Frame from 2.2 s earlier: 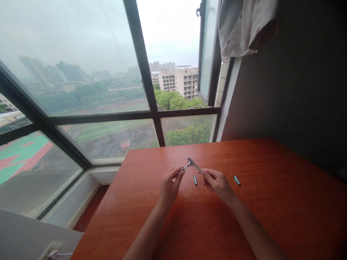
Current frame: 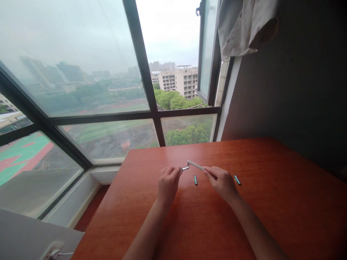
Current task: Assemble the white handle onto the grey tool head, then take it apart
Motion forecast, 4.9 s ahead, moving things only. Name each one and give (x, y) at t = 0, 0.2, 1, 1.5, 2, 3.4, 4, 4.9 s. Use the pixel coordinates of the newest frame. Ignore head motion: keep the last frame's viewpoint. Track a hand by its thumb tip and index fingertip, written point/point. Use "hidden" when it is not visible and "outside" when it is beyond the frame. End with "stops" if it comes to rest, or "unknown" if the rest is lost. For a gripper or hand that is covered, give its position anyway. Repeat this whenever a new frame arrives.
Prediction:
left hand: (181, 173)/(181, 170) (181, 173)/(182, 171) (181, 173)/(182, 171) (183, 172)/(185, 172) (184, 170)/(186, 171) stops

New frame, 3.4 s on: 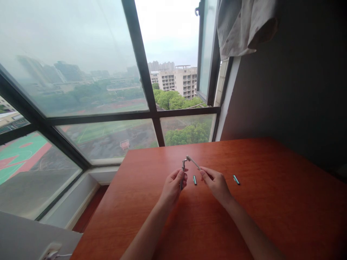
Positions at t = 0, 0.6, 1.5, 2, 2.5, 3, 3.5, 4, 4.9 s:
right hand: (201, 172)/(197, 171) (202, 172)/(197, 169) (203, 171)/(198, 170) (205, 171)/(200, 170) (204, 173)/(199, 171) (203, 172)/(199, 171) (204, 171)/(200, 169) (204, 172)/(200, 170) (206, 170)/(203, 168)

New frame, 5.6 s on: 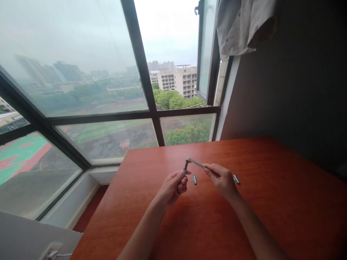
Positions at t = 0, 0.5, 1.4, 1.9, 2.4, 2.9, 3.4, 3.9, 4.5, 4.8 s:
left hand: (184, 172)/(190, 174) (184, 172)/(188, 171) (183, 170)/(186, 168) (184, 172)/(187, 169) (183, 173)/(186, 170) (182, 173)/(185, 169) (182, 173)/(186, 171) (182, 174)/(186, 169) (180, 174)/(183, 170) (179, 173)/(182, 170)

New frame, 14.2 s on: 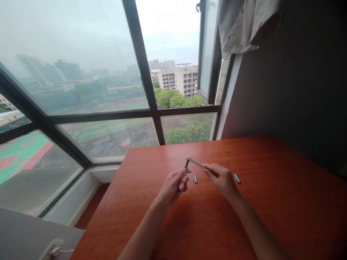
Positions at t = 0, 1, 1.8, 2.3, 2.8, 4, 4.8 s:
grey and chrome razor handle: (184, 175) (182, 172) (182, 172) (183, 168) (181, 168) (179, 167) (182, 166)
left hand: (185, 170)/(190, 172) (183, 169)/(189, 170) (183, 168)/(188, 170) (185, 170)/(187, 168) stops

